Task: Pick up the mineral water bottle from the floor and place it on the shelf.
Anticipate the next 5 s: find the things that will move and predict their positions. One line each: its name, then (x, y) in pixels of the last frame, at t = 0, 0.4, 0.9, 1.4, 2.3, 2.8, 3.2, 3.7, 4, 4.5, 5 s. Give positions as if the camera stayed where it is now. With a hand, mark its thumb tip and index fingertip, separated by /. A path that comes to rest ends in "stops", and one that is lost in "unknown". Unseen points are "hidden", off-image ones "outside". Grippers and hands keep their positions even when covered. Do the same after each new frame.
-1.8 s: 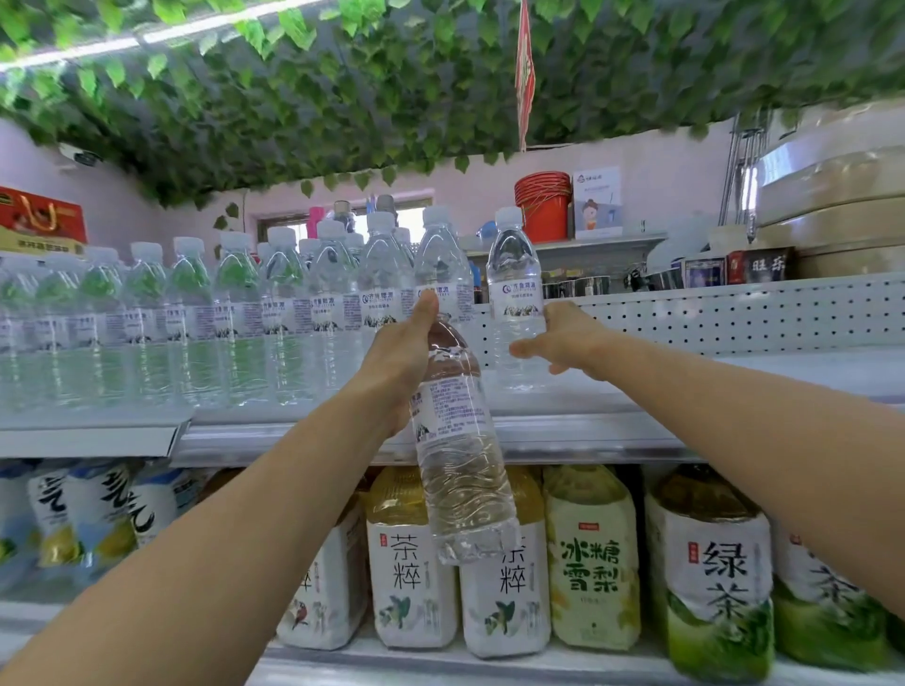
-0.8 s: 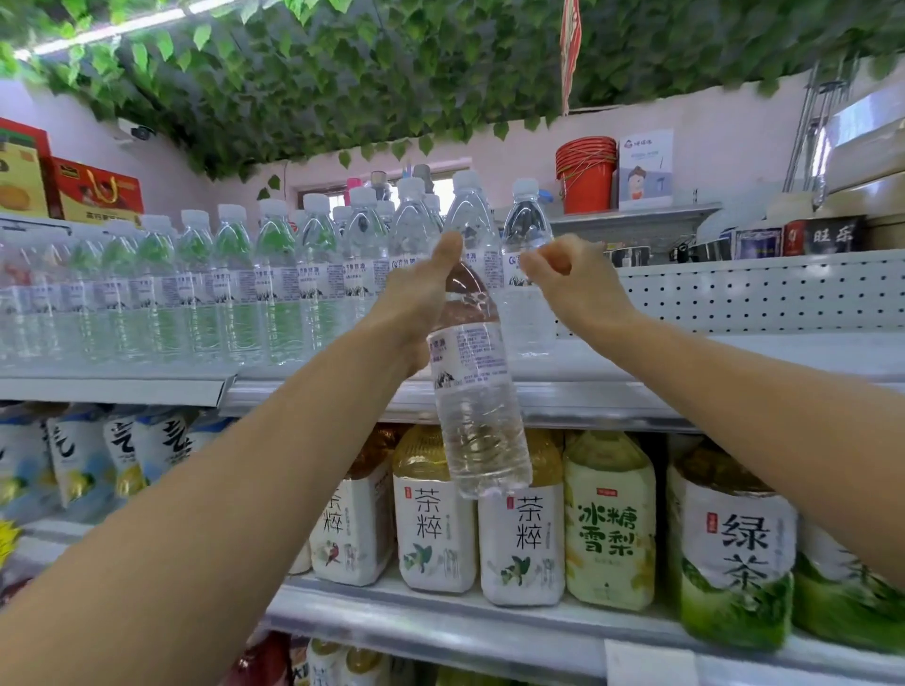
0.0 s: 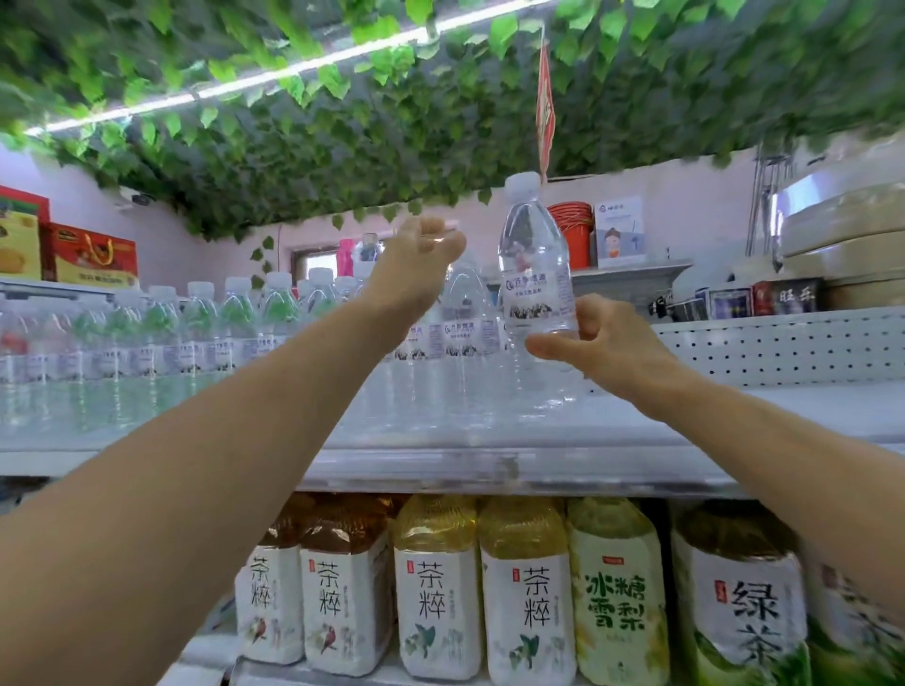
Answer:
clear water bottle with white cap: (537, 290) (544, 334) (524, 337) (524, 337) (521, 320) stops
left hand: (459, 229)/(447, 227) (488, 314)/(468, 249) (483, 323)/(468, 261) (483, 326)/(466, 261) outside/(669, 641) unknown
right hand: (523, 340)/(536, 320) (525, 373)/(543, 359) (518, 385)/(537, 358) (514, 384)/(540, 363) outside/(904, 673) unknown

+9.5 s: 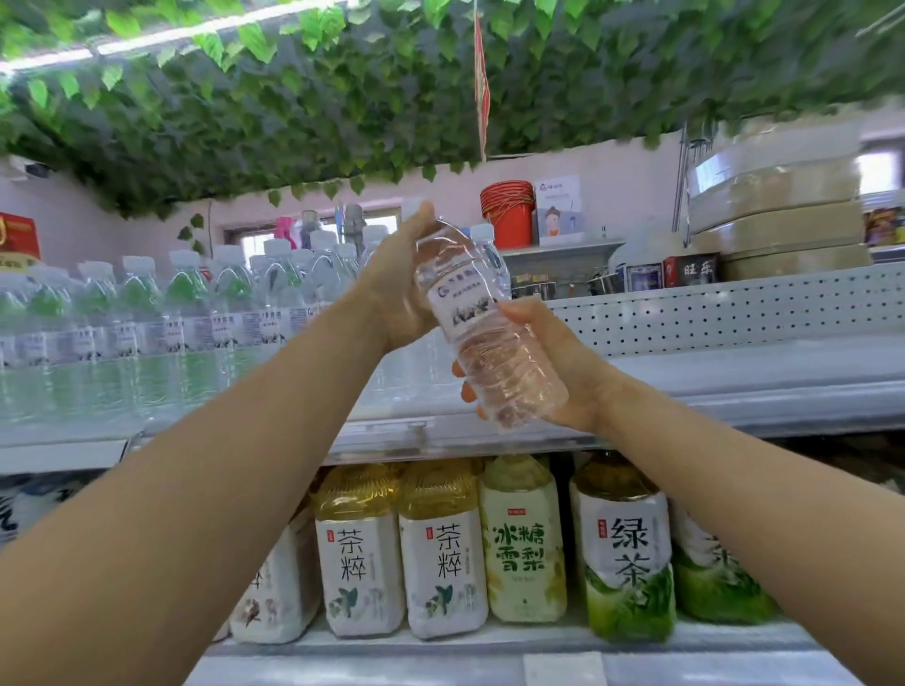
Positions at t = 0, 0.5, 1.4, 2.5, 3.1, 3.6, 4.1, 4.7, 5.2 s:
clear water bottle with white cap: (481, 322) (510, 268) (494, 304) (490, 285) stops
left hand: (432, 209)/(454, 242) (475, 149)/(483, 179) (457, 282)/(444, 221) (483, 374)/(462, 308) outside/(803, 685) unknown
right hand: (489, 307)/(451, 340) (476, 311)/(505, 286) (478, 353)/(505, 324) (559, 379)/(572, 319) outside unknown

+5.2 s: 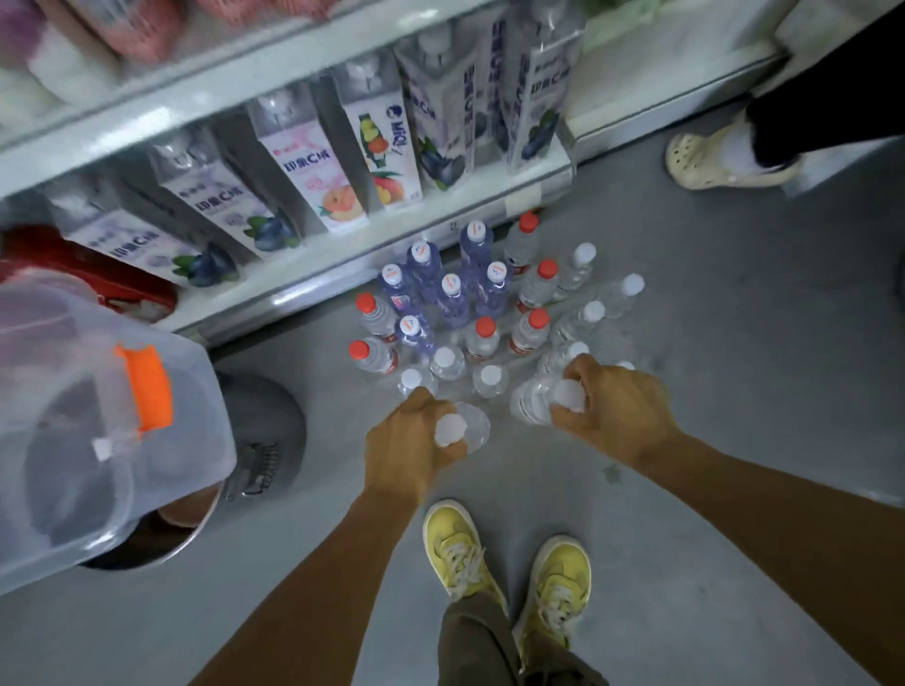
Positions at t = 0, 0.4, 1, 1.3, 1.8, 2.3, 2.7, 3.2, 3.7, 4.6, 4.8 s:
clear water bottle with white cap: (544, 400) (628, 364) hidden hidden hidden hidden hidden hidden hidden hidden hidden
clear water bottle with white cap: (464, 429) (404, 473) hidden hidden hidden hidden hidden hidden hidden hidden hidden
left hand: (469, 438)/(453, 406) (417, 477)/(383, 404) unknown
right hand: (552, 393)/(570, 369) (651, 323)/(681, 236) unknown

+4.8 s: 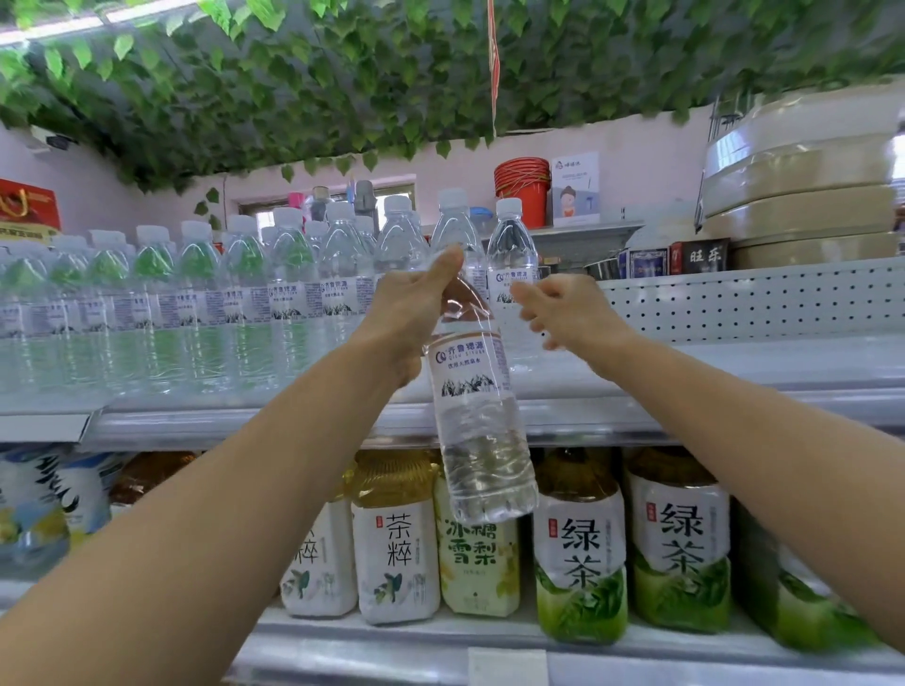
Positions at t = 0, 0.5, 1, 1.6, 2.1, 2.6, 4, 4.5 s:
clear water bottle with white cap: (474, 389) (530, 246) (536, 283) (516, 286) (517, 286) (519, 267) stops
left hand: (462, 245)/(475, 298) (471, 158)/(461, 163) (486, 246)/(469, 187) (485, 238)/(468, 187) (484, 245)/(465, 193) (554, 477)/(527, 397) unknown
right hand: (509, 285)/(523, 304) (496, 272)/(506, 255) (506, 326)/(523, 303) (506, 337)/(522, 323) (488, 350)/(519, 319) (691, 480)/(701, 403) unknown

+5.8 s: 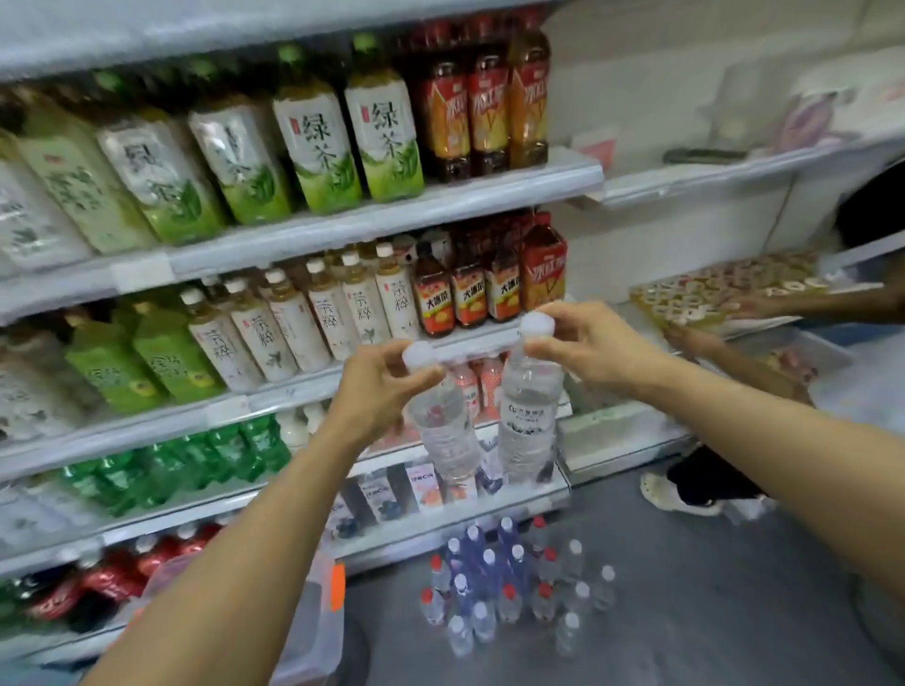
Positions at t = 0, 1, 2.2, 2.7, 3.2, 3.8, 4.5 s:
clear water bottle with white cap: (529, 400) outside outside outside outside outside outside
clear water bottle with white cap: (441, 417) outside outside (10, 7) outside outside outside
left hand: (444, 374)/(436, 367) outside outside outside outside outside outside
right hand: (522, 347)/(524, 337) outside outside outside outside outside outside

